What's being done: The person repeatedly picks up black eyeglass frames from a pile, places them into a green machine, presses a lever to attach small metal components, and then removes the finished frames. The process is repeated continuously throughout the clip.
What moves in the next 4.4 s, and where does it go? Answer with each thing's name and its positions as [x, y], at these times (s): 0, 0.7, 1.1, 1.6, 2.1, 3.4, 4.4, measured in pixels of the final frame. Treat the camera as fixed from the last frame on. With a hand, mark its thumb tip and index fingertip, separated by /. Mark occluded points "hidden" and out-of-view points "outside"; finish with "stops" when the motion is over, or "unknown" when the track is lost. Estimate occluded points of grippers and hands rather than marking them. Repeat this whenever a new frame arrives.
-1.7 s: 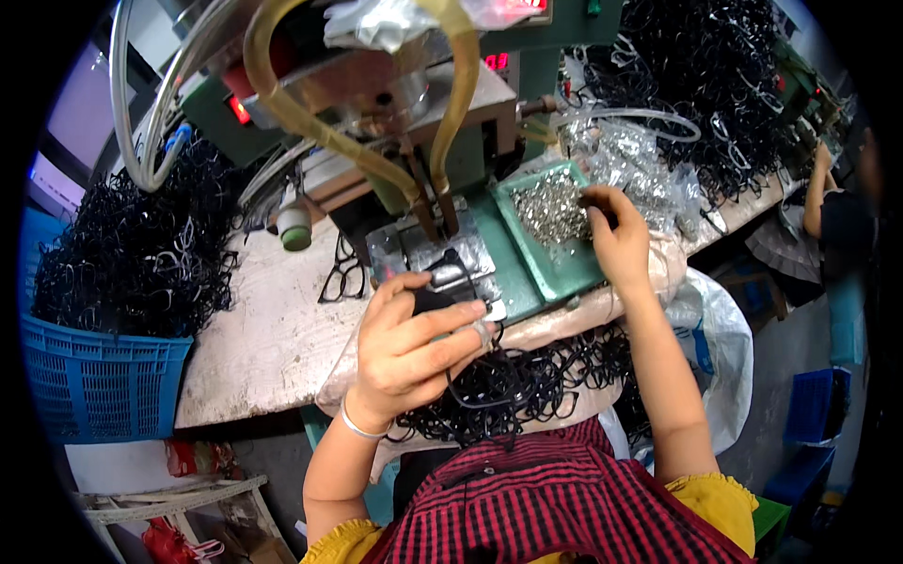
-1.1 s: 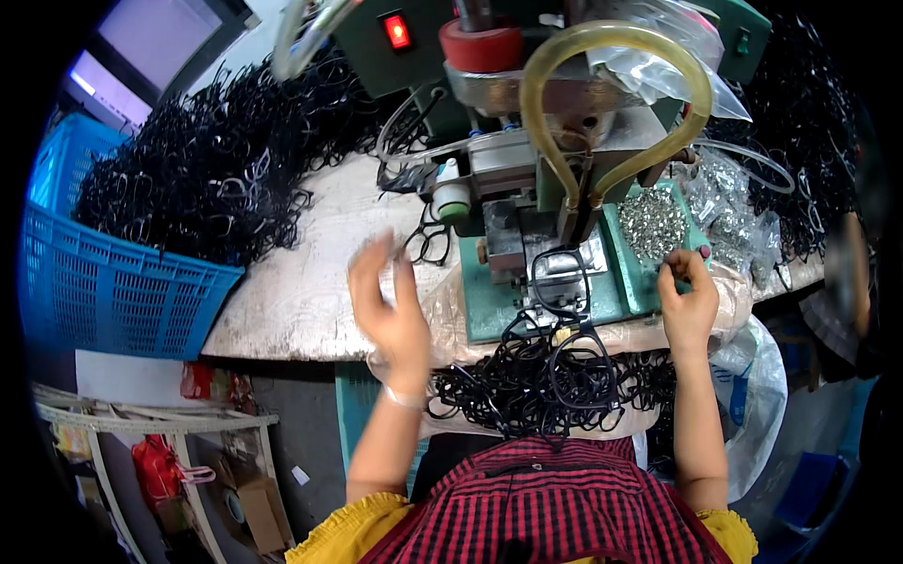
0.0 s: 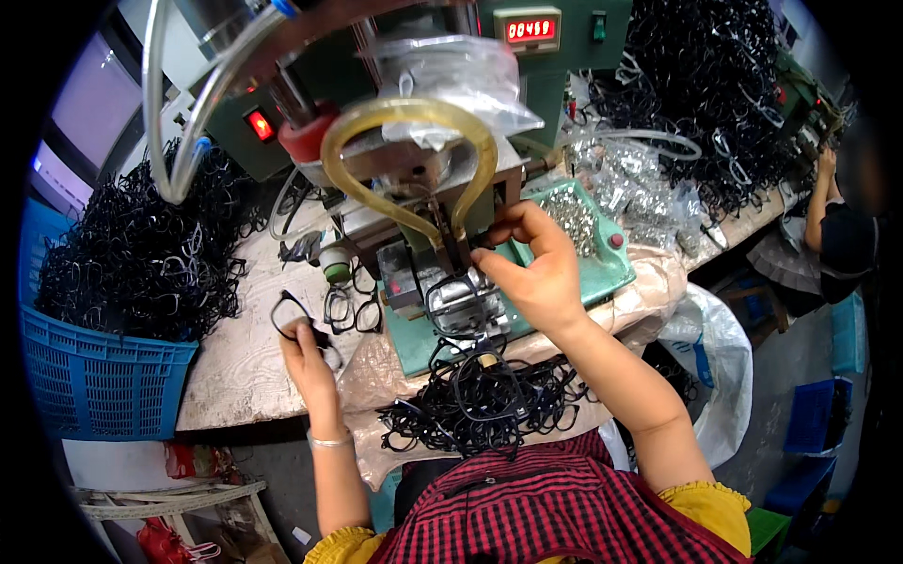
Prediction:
black eyeglass frame: [306, 330] [310, 330] [359, 346] [471, 344] [486, 341] hidden hidden
black eyeglass frame: hidden hidden hidden hidden hidden [280, 256] [487, 334]
left hand: [300, 322]/[306, 320] [338, 339]/[336, 313] [400, 340]/[399, 331] [479, 355]/[483, 344] [287, 311]/[277, 294] [293, 296]/[295, 271] [476, 365]/[486, 354]
right hand: [479, 251]/[488, 217] [467, 282]/[474, 216] [506, 272]/[475, 215] [578, 269]/[577, 259] [565, 254]/[562, 246] [455, 265]/[472, 213] [536, 236]/[537, 190]

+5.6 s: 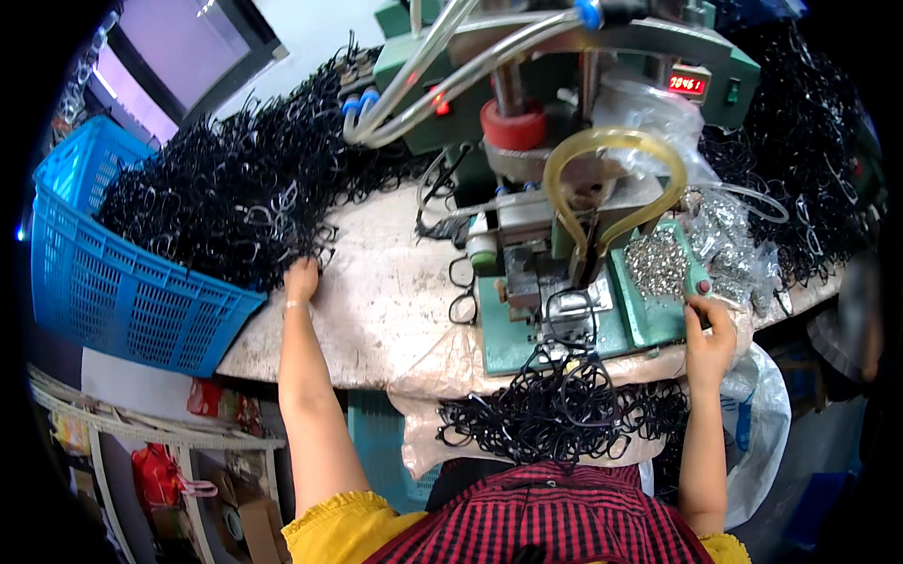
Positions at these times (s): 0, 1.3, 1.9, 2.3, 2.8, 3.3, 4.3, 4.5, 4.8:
black eyeglass frame: [313, 254] [448, 216] [574, 348] [564, 359] [543, 354] [543, 354] hidden hidden hidden
black eyeglass frame: hidden hidden hidden hidden hidden [407, 248] [482, 333] [589, 351] [578, 355]
left hand: [317, 256]/[314, 259] [475, 245]/[474, 229] [582, 373]/[593, 362] [580, 375]/[589, 364] [385, 225]/[377, 217] [426, 268]/[417, 269] [530, 332]/[528, 323] [589, 376]/[597, 362] [585, 389]/[594, 362]
right hand: [692, 314]/[694, 305] [589, 282]/[613, 235] [669, 271]/[681, 231] [679, 317]/[683, 310] [650, 285]/[654, 271] [698, 335]/[700, 327] [610, 310]/[625, 249] [691, 281]/[703, 258] [663, 294]/[673, 284]

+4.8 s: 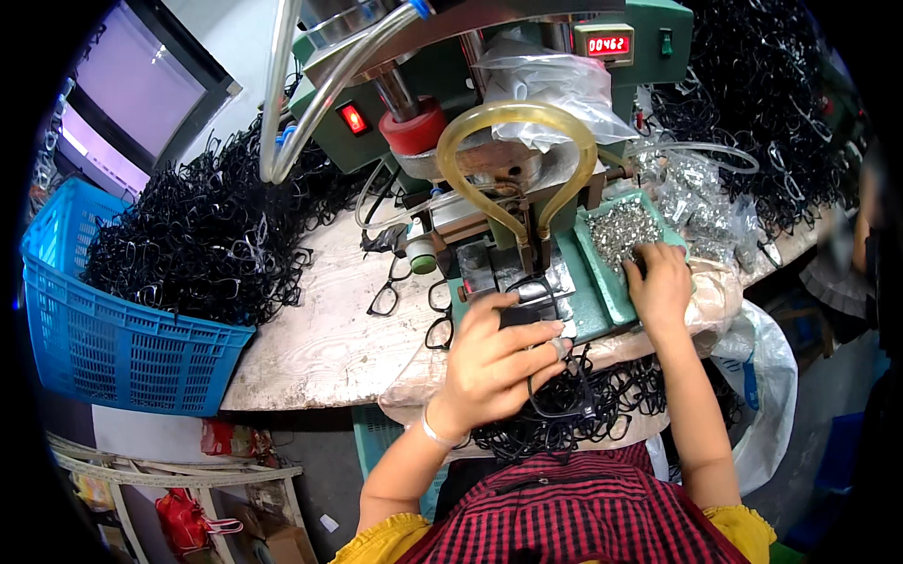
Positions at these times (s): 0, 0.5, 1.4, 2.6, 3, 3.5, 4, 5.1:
black eyeglass frame: [391, 283] [391, 283] [404, 313] [549, 345] [547, 348] [547, 348] [547, 348] hidden
black eyeglass frame: [440, 314] [440, 314] [440, 314] [440, 314] [440, 314] [286, 283] [356, 272] [550, 343]
left hand: [559, 380]/[561, 352] [368, 278]/[356, 260] [396, 308]/[396, 302] [549, 359]/[553, 350] [415, 309]/[412, 291] [294, 283]/[288, 288] [372, 284]/[372, 282] [559, 363]/[563, 349]
right hand: [635, 266]/[644, 254] [625, 241]/[626, 235] [559, 261]/[571, 229] [643, 280]/[648, 274] [636, 260]/[637, 256] [648, 273]/[648, 264] [560, 255]/[567, 224] [647, 238]/[663, 194]

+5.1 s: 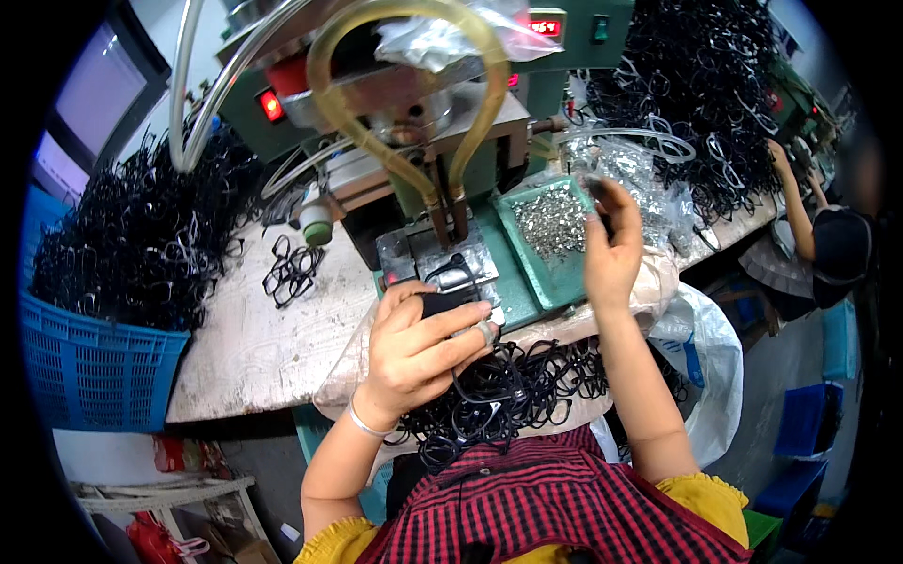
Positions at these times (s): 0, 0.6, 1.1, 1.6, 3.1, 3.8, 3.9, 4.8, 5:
black eyeglass frame: hidden hidden [278, 283] [278, 316] [468, 338] [473, 325] [473, 325] [473, 325] hidden
black eyeglass frame: hidden hidden hidden [325, 271] [325, 271] [325, 271] [325, 271] [269, 306] [290, 268]
tangled heap of black eyeglass frames: [501, 395] [501, 395] [501, 395] [501, 395] [501, 395] [587, 395] [597, 402] hidden hidden
left hand: [483, 348]/[485, 333] [425, 391]/[415, 365] [277, 282]/[275, 264] [276, 301]/[289, 306] [454, 331]/[489, 362] [592, 465]/[602, 434] [537, 475]/[540, 456] [242, 330]/[261, 295] [308, 274]/[321, 254]
right hand: [571, 221]/[587, 177] [579, 258]/[583, 255] [572, 262]/[574, 259] [574, 253]/[577, 251] [565, 265]/[569, 257] [567, 232]/[564, 222] [587, 251]/[586, 245] [462, 254]/[473, 202] [466, 269]/[476, 206]

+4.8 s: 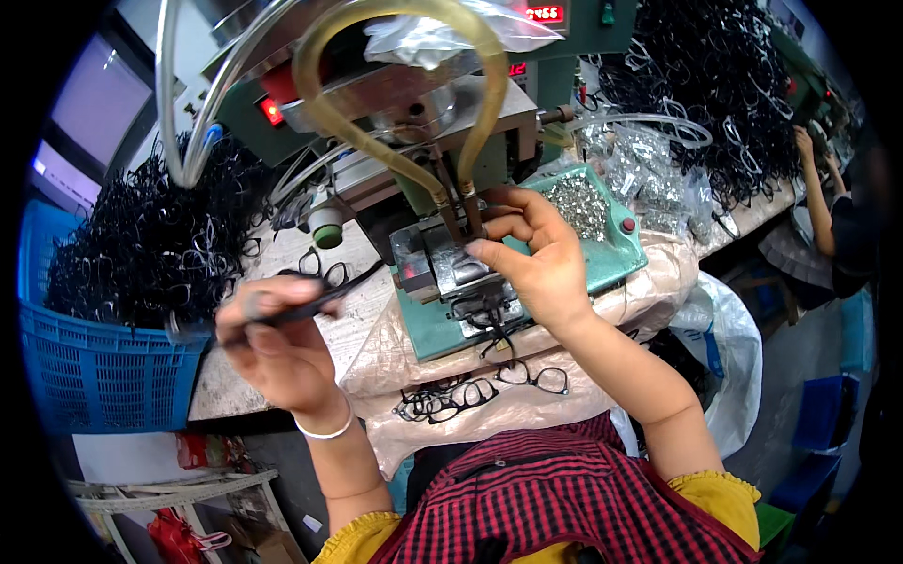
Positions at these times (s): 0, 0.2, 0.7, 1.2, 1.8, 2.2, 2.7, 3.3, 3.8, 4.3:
black eyeglass frame: [282, 310] [300, 273] [492, 322] [489, 326] [489, 326] [489, 326] hidden hidden hidden hidden
black eyeglass frame: hidden hidden [315, 282] [315, 282] [298, 299] [343, 294] [272, 306] [490, 327] stops
black eyeglass frame: hidden hidden [317, 285] [317, 285] [317, 285] [317, 285] [317, 285] [317, 285] [317, 285] [310, 324]
left hand: [256, 336]/[273, 300] [317, 278]/[331, 257] [499, 340]/[497, 326] [330, 356]/[297, 334] [289, 299]/[278, 284] [335, 288]/[341, 282] [287, 304]/[297, 291] [497, 340]/[493, 333] [289, 304]/[279, 296] [271, 314]/[286, 328]
right hand: [477, 248]/[486, 194] [480, 264]/[489, 199] [603, 256]/[603, 242] [606, 247]/[610, 239] [648, 281]/[649, 272] [491, 236]/[499, 205] [482, 262]/[493, 206] [584, 262]/[588, 253] [581, 228]/[582, 219] [628, 279]/[627, 270]

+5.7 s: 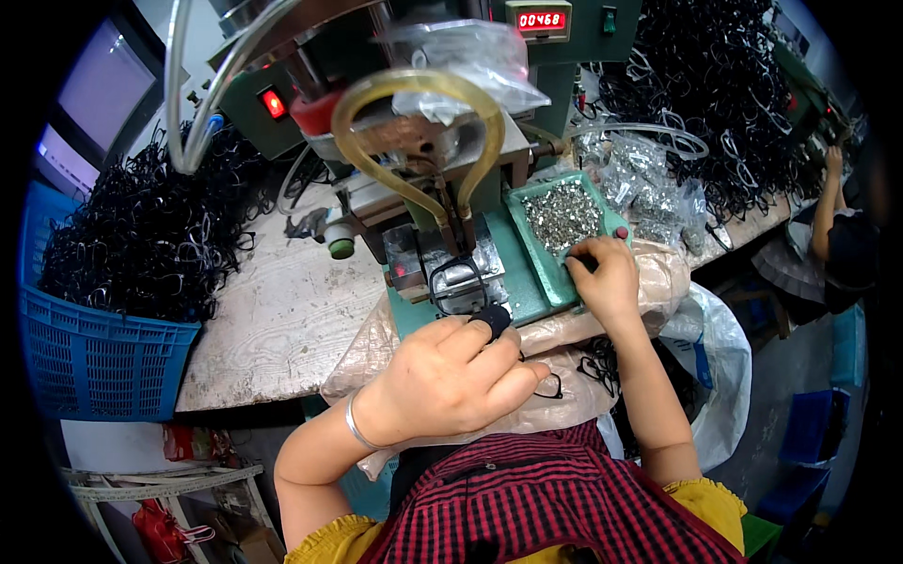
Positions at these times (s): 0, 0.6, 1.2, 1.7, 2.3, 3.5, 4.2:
small bunch of black eyeglass frames: [450, 390] [450, 390] [542, 390] hidden hidden hidden hidden
large bunch of black eyeglass frames: hidden hidden hidden hidden [227, 143] [252, 147] [276, 179]
left hand: [532, 377]/[503, 369] [533, 422]/[518, 395] [537, 414]/[537, 357] [410, 331]/[415, 322] [282, 261]/[271, 250] [236, 166]/[227, 167] [265, 188]/[255, 181]
right hand: [576, 262]/[578, 254] [572, 233]/[573, 223] [581, 268]/[577, 256] [486, 243]/[502, 198] [398, 335]/[381, 303] [310, 155]/[325, 138] [305, 172]/[316, 173]

